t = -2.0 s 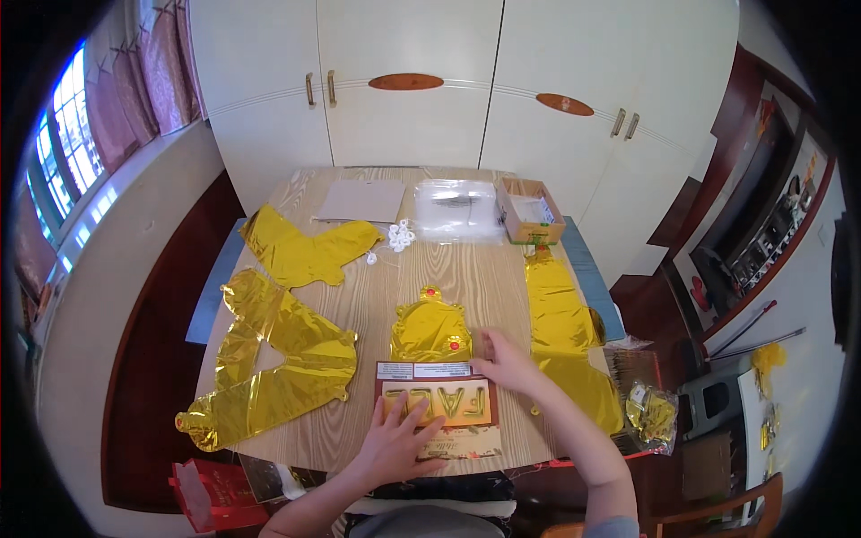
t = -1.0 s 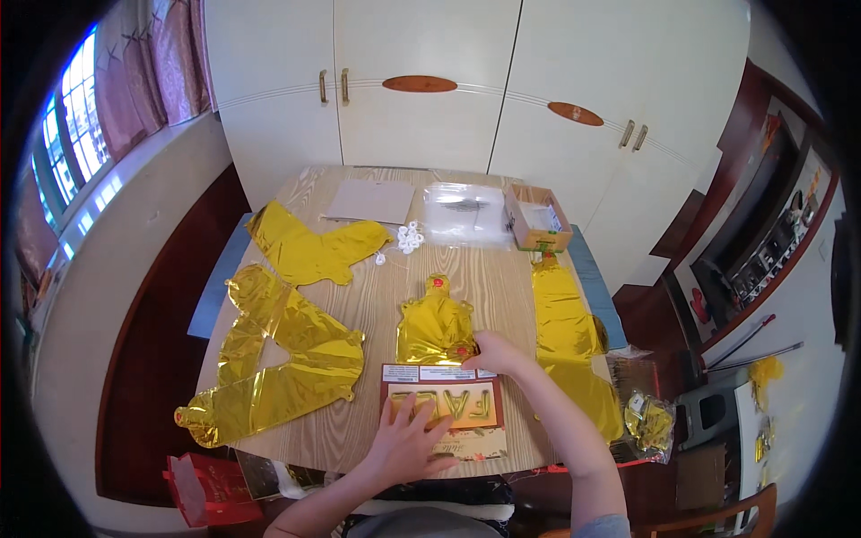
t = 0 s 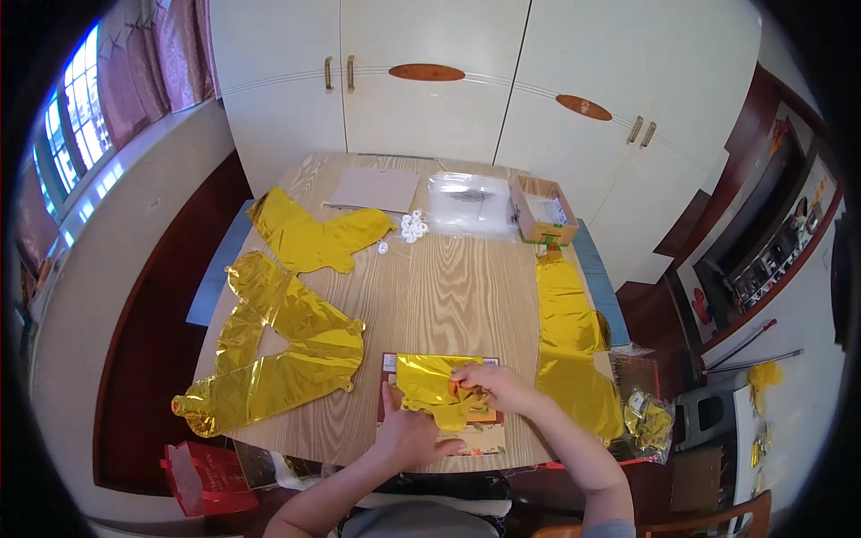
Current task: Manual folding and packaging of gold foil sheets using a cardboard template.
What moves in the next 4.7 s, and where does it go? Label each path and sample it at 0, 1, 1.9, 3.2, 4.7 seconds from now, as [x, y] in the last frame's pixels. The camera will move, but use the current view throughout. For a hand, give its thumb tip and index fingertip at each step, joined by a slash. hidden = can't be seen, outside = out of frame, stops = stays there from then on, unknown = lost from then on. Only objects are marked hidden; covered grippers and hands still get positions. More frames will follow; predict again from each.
left hand: [461, 450]/[435, 418] [435, 388]/[435, 356] [417, 392]/[419, 354] [449, 378]/[467, 361] [451, 379]/[468, 360]
right hand: [481, 395]/[466, 386] [463, 406]/[460, 388] [456, 409]/[470, 361] [445, 402]/[448, 393] [452, 416]/[444, 405]

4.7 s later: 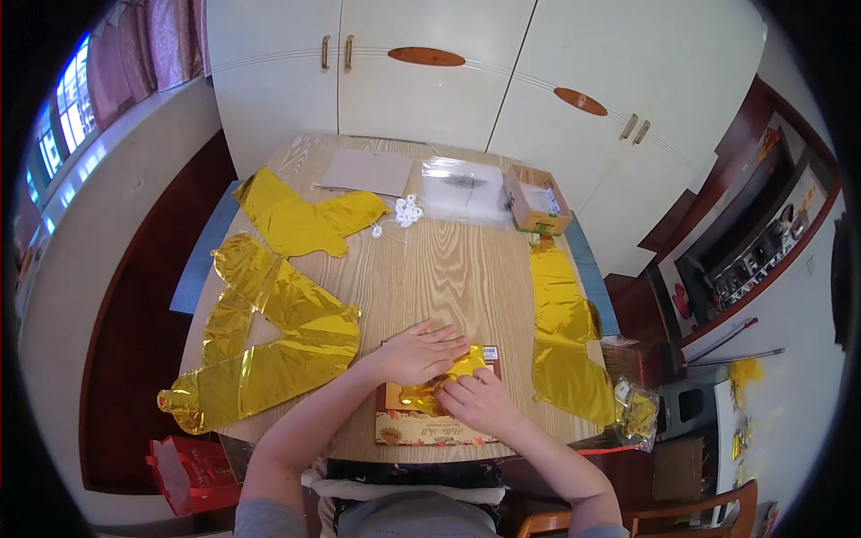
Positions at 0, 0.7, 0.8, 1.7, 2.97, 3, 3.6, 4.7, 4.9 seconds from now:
gold foil balloon sheet: [433, 382] [447, 377] [448, 377] [439, 396] [433, 398] [434, 398] [432, 397] [437, 399] [440, 397]
printed cardboard card with grey back: [437, 395] [437, 395] [439, 395] [435, 414] stops
left hand: [448, 366]/[464, 348] [450, 388]/[469, 356] [450, 389]/[469, 357] [440, 432]/[465, 410] [413, 450]/[428, 401] [410, 451]/[424, 401] [420, 468]/[435, 417] [448, 416]/[467, 385] [447, 418]/[468, 385]
right hand: [451, 404]/[443, 393] [437, 445]/[437, 415] [438, 447]/[434, 422] [445, 476]/[437, 461] [463, 411]/[472, 370] [462, 412]/[471, 369] [460, 415]/[471, 369] [445, 477]/[442, 443] [449, 474]/[437, 459]

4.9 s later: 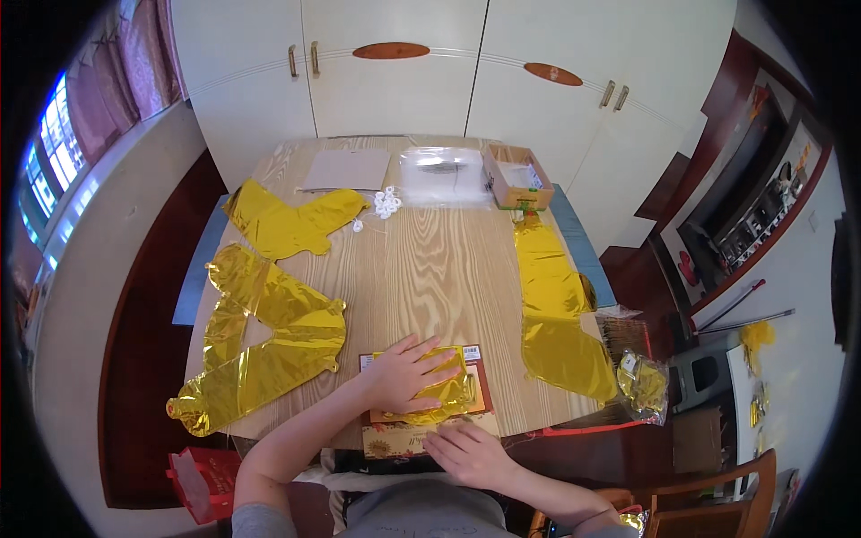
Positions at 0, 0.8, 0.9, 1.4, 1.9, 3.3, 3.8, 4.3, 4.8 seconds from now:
gold foil balloon sheet: [430, 382] [425, 388] [423, 393] [388, 420] [418, 397] [426, 392] [422, 391] [393, 433] [390, 430]
printed cardboard card with grey back: [426, 402] [585, 423] [592, 405] [516, 371] [432, 396] [434, 390] [436, 389] [407, 425] [403, 418]
left hand: [438, 402]/[457, 368] [439, 425]/[453, 382] [439, 442]/[450, 392] [377, 446]/[388, 425] [396, 388]/[405, 390] [413, 435]/[412, 364] [390, 434]/[396, 361] [364, 461]/[376, 460] [366, 464]/[372, 468]
right hand: [444, 458]/[430, 443] [639, 455]/[639, 445] [642, 436]/[643, 429] [563, 376]/[572, 350] [482, 399]/[495, 360] [448, 432]/[454, 356] [455, 437]/[453, 357] [450, 463]/[407, 391] [430, 228]/[444, 201]

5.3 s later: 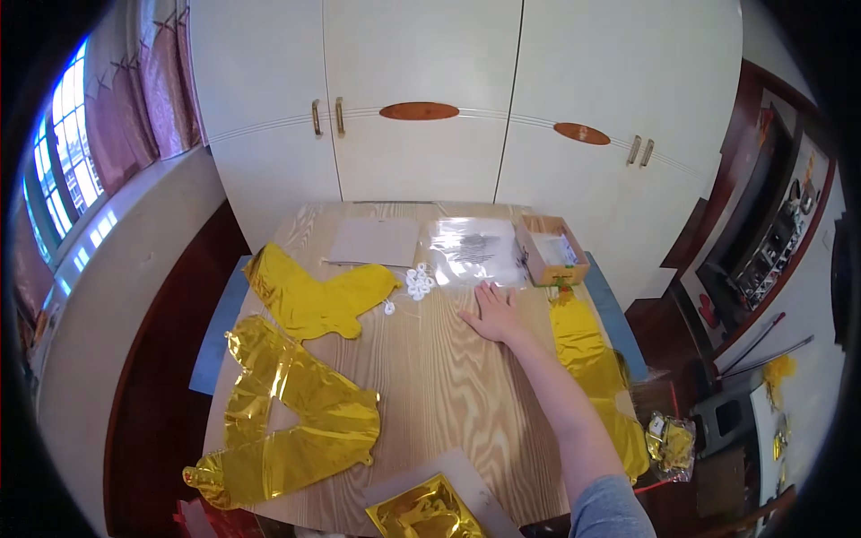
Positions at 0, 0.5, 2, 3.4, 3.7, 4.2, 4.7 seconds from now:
gold foil balloon sheet: [424, 518] [429, 523] [437, 531] [425, 515] [424, 513] [425, 512] [432, 518]
printed cardboard card with grey back: [439, 507] [443, 513] [452, 523] [433, 504] stops
clear plastic bag with warning text: [475, 256] [493, 336] [507, 404] [480, 442] [475, 447] [458, 460] [450, 471]
left hand: outside outside outside outside/[426, 530] outside/[432, 529] outside/[434, 527] outside
right hand: [462, 314]/[481, 286] [459, 410]/[486, 379] [501, 461]/[505, 456] [474, 496]/[473, 489] [465, 508]/[465, 502] [442, 520]/[437, 512] [441, 531]/[437, 522]

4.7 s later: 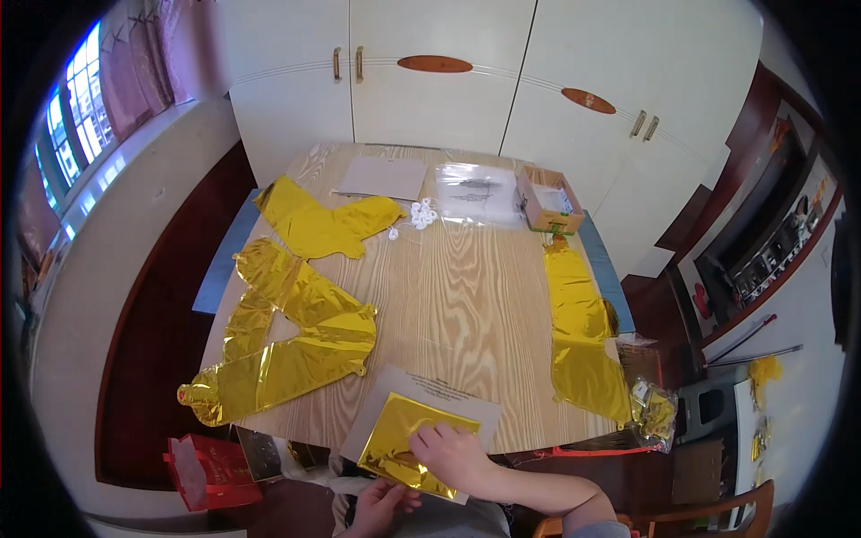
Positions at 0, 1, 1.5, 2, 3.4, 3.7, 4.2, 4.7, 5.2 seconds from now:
gold foil balloon sheet: [417, 443] [423, 419] [424, 412] [431, 392] [474, 337] [476, 334] [469, 334] [464, 342] [461, 350]
printed cardboard card with grey back: [421, 432] [423, 414] [424, 409] [430, 384] [470, 338] [471, 335] [465, 335] [461, 342] [459, 349]
clear plastic bag with warning text: [439, 390] [427, 402] [426, 402] [430, 382] [470, 337] [471, 334] [465, 335] [460, 342] [459, 347]
small white ribbon roll: [393, 233] [393, 233] [393, 233] [393, 233] hidden [426, 241] [456, 358] hidden hidden
left hand: [396, 485]/[403, 482] [406, 463]/[415, 467] [410, 462]/[423, 468] [398, 462]/[409, 446] [395, 234]/[392, 235] [418, 249]/[418, 246] [440, 385]/[446, 370] [471, 429]/[458, 388] [441, 435]/[442, 409]
right hand: [426, 453]/[422, 442] [419, 471]/[405, 445] [421, 463]/[409, 436] [438, 442]/[431, 423] [493, 371]/[491, 363] [494, 369]/[491, 361] [481, 369]/[479, 362] [472, 388]/[468, 375] [468, 398]/[465, 387]

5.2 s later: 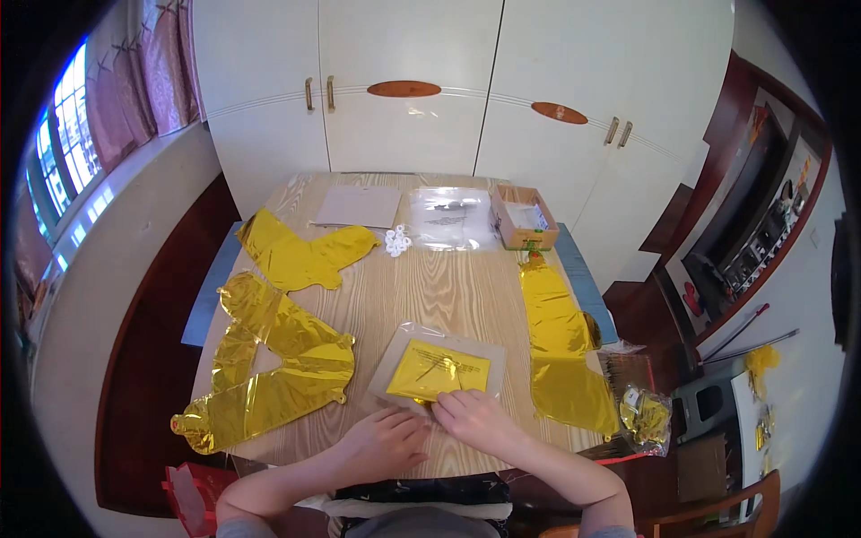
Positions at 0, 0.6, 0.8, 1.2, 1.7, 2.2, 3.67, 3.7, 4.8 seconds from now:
gold foil balloon sheet: [439, 374] [418, 393] [419, 394] [418, 392] [419, 393] [418, 390] [418, 391] [416, 392] [423, 397]
printed cardboard card with grey back: [436, 373] [415, 389] [418, 389] [414, 385] [416, 387] [416, 384] [414, 383] [413, 383] [417, 389]
clear plastic bag with warning text: [436, 371] [415, 389] [418, 389] [414, 385] [416, 387] [416, 384] [414, 383] [413, 383] [417, 389]
left hand: [423, 456]/[422, 432] [411, 417]/[419, 388] [421, 430]/[435, 392] [429, 429]/[434, 388] [431, 440]/[437, 389] [417, 434]/[428, 397] [420, 426]/[417, 377] [421, 426]/[416, 377] [415, 412]/[424, 379]
right hand: [448, 420]/[444, 410] [440, 453]/[421, 437] [447, 441]/[434, 428] [426, 289]/[433, 284] [492, 428]/[486, 423] [437, 483]/[436, 469] [438, 419]/[440, 374] [436, 420]/[439, 373] [382, 461]/[381, 450]

